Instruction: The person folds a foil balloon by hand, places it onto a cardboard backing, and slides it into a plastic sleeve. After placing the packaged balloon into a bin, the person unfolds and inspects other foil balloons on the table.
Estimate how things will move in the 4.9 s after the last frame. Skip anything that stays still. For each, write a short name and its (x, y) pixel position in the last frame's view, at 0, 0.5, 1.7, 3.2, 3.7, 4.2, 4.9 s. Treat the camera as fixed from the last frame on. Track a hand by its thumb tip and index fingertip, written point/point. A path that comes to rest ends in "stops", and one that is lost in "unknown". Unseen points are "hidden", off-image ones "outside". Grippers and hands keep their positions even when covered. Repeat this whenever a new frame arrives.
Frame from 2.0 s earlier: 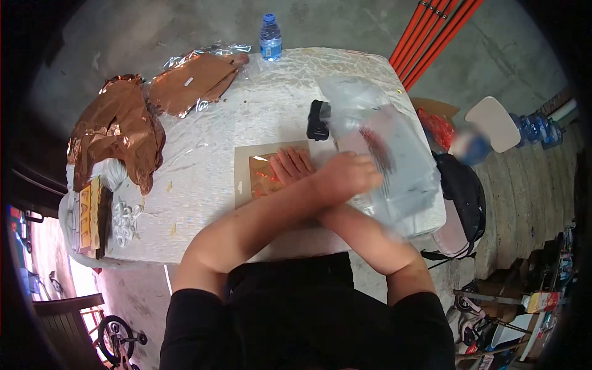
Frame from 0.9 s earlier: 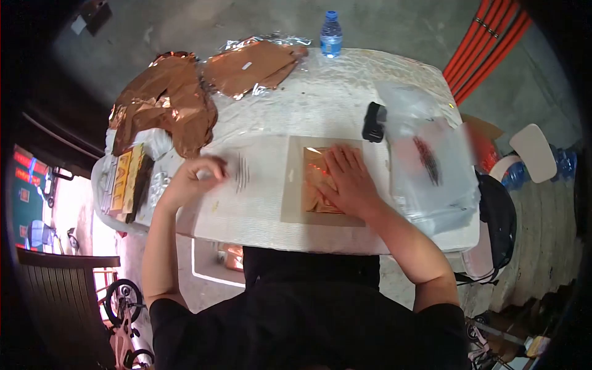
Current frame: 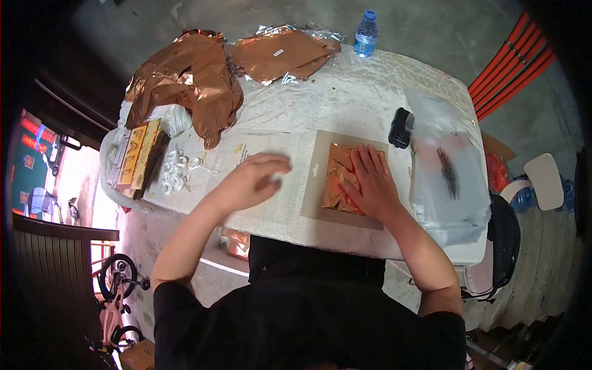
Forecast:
folded copper foil balloon: (351, 180) (351, 180) (328, 185) stops
cardboard backing card: (346, 179) (345, 178) (322, 184) stops
clear plastic sleeve with printed warning: (255, 172) (257, 173) (245, 175) (248, 171) (248, 176) (230, 176) (242, 171)
left hand: (277, 187)/(289, 170) (319, 164)/(309, 165) (277, 170)/(276, 165) (280, 194)/(276, 183) (283, 195)/(276, 180) (274, 188)/(272, 166) (286, 193)/(285, 164)

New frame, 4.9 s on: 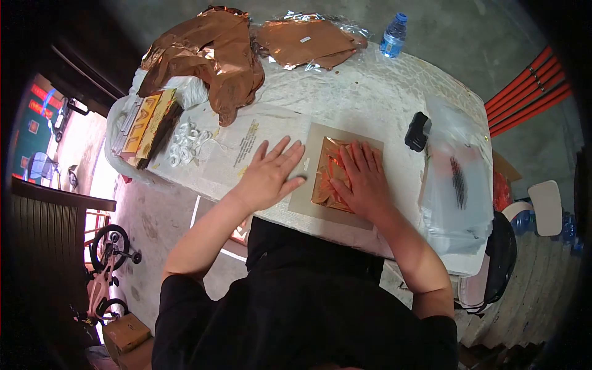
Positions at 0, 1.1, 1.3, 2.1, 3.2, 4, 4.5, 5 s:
clear plastic sleeve with printed warning: (257, 151) (258, 155) (258, 155) (261, 155) (275, 159) stops
left hand: (299, 179)/(302, 149) (296, 158)/(289, 147) (298, 155)/(290, 149) (298, 155)/(293, 152) (314, 165)/(311, 157) (312, 171)/(310, 164) (316, 168)/(312, 162) (310, 201)/(320, 160)
right hand: (336, 180)/(346, 148) (336, 179)/(345, 146) (336, 180)/(344, 147) (335, 179)/(344, 147) (331, 182)/(341, 150) (361, 217)/(367, 159) stops

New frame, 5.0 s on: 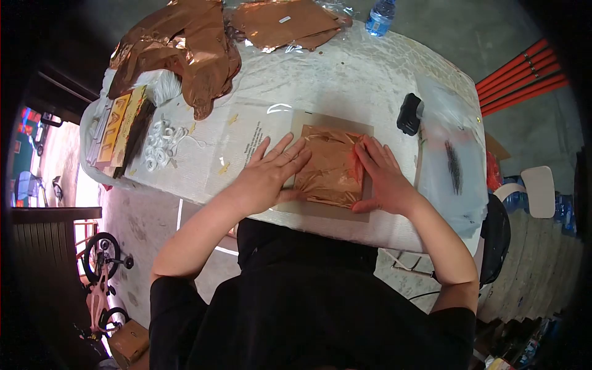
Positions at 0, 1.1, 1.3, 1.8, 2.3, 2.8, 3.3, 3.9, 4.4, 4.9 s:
folded copper foil balloon: (328, 166) (330, 165) (330, 167) (330, 168) (336, 168) (342, 166) (330, 162) (306, 157) (324, 147) (320, 145)
cardboard backing card: (327, 166) (327, 164) (327, 166) (327, 166) (334, 166) (338, 163) (326, 159) (301, 155) (323, 145) (320, 143)
clear plastic sleeve with printed warning: (261, 154) (267, 155) (268, 156) (277, 156) (284, 156) (289, 149) (290, 149) (291, 152) (321, 143) (320, 142)
left hand: (300, 196)/(309, 151) (306, 195)/(306, 148) (314, 200)/(309, 154) (323, 203)/(316, 156) (316, 201)/(315, 151) (322, 195)/(323, 146) (327, 196)/(331, 150) (312, 182)/(313, 145) (300, 193)/(316, 148) (319, 223)/(331, 198)

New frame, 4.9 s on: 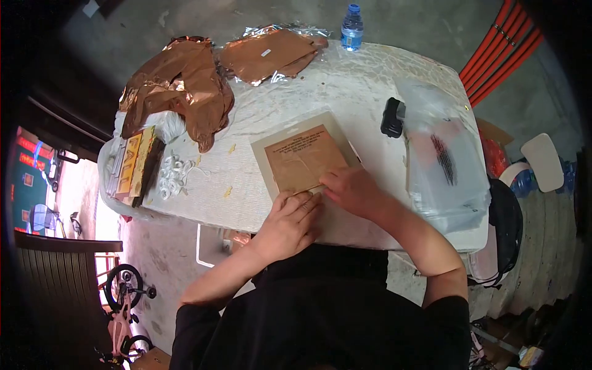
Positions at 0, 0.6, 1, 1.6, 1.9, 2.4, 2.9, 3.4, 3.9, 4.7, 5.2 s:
folded copper foil balloon: (306, 161) (284, 166) (287, 174) (299, 161) (296, 161) (294, 163) (298, 161) (299, 163) (297, 165) (302, 159) (301, 160)
cardboard backing card: (306, 159) (282, 164) (286, 172) (299, 159) (296, 160) (294, 162) (297, 159) (297, 162) (297, 163) (301, 157) (301, 158)
clear plastic sleeve with printed warning: (306, 158) (282, 164) (286, 172) (299, 159) (296, 160) (294, 162) (297, 159) (297, 162) (297, 163) (301, 157) (301, 158)
left hand: (314, 231)/(321, 207) (309, 230)/(321, 210) (311, 227)/(317, 215) (320, 238)/(319, 211) (318, 240)/(317, 208) (316, 239)/(319, 210) (311, 193)/(312, 180) (272, 171)/(279, 160) (292, 180)/(292, 167) (325, 181)/(328, 164) (323, 174)/(324, 168)
right hand: (327, 194)/(328, 184) (324, 185)/(324, 183) (322, 192)/(319, 185) (321, 198)/(324, 193) (322, 195)/(323, 194) (322, 193)/(323, 191) (350, 190)/(346, 175) (341, 186)/(338, 169) (343, 190)/(340, 175) (429, 114)/(429, 110) (392, 172)/(396, 170)

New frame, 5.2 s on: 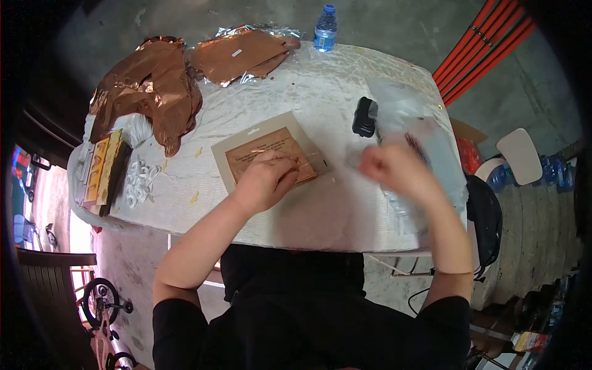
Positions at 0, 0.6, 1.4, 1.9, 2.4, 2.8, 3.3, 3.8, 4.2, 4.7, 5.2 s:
left hand: (293, 176)/(294, 169) (293, 182)/(294, 171) (290, 182)/(293, 172) (289, 183)/(294, 172) (246, 172)/(254, 156) (242, 193)/(251, 175) (252, 200)/(251, 178) (251, 201)/(252, 178) (255, 242)/(254, 225) stops
right hand: (366, 170)/(370, 169) (319, 173)/(328, 173) (325, 186)/(326, 177) (326, 185)/(326, 179) (328, 180)/(329, 179) (281, 215)/(282, 208) (276, 219)/(275, 213) (423, 210)/(426, 204) (305, 223)/(304, 214) (281, 210)/(277, 191) (284, 218)/(275, 192)

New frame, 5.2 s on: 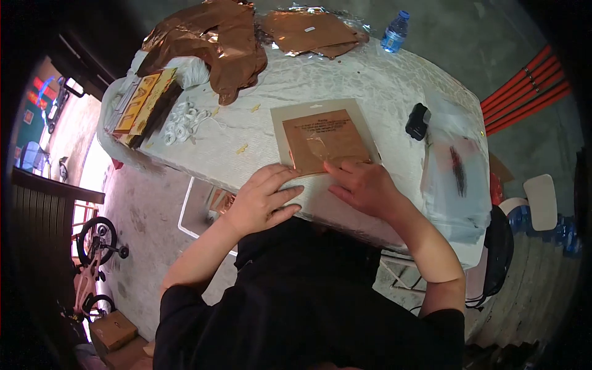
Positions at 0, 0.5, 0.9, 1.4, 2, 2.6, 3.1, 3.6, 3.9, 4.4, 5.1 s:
folded copper foil balloon: (326, 142) (323, 149) (320, 152) (319, 152) (310, 160) (312, 144) (337, 124) (338, 124) (336, 128) (330, 139) (334, 127)
cardboard backing card: (325, 139) (323, 145) (320, 149) (318, 149) (310, 155) (312, 134) (340, 119) (342, 116) (339, 121) (332, 130) (339, 117)
clear plastic sleeve with printed warning: (325, 139) (323, 145) (320, 149) (318, 149) (310, 155) (312, 134) (340, 119) (342, 116) (339, 121) (332, 130) (339, 117)
left hand: (295, 208)/(300, 189) (286, 209)/(290, 195) (282, 196)/(283, 191) (279, 181)/(278, 178) (271, 190)/(257, 183) (268, 178)/(260, 186) (287, 120)/(289, 108) (289, 128)/(294, 125) (289, 131)/(293, 131) (284, 109)/(293, 106) (288, 83)/(297, 84)
right hand: (331, 191)/(329, 164) (381, 195)/(383, 179) (372, 203)/(371, 186) (365, 170)/(371, 174) (363, 172)/(367, 164) (366, 163)/(364, 157) (380, 154)/(375, 144) (379, 146)/(376, 138) (380, 150)/(376, 141) (374, 148)/(371, 142) (385, 102)/(380, 97)

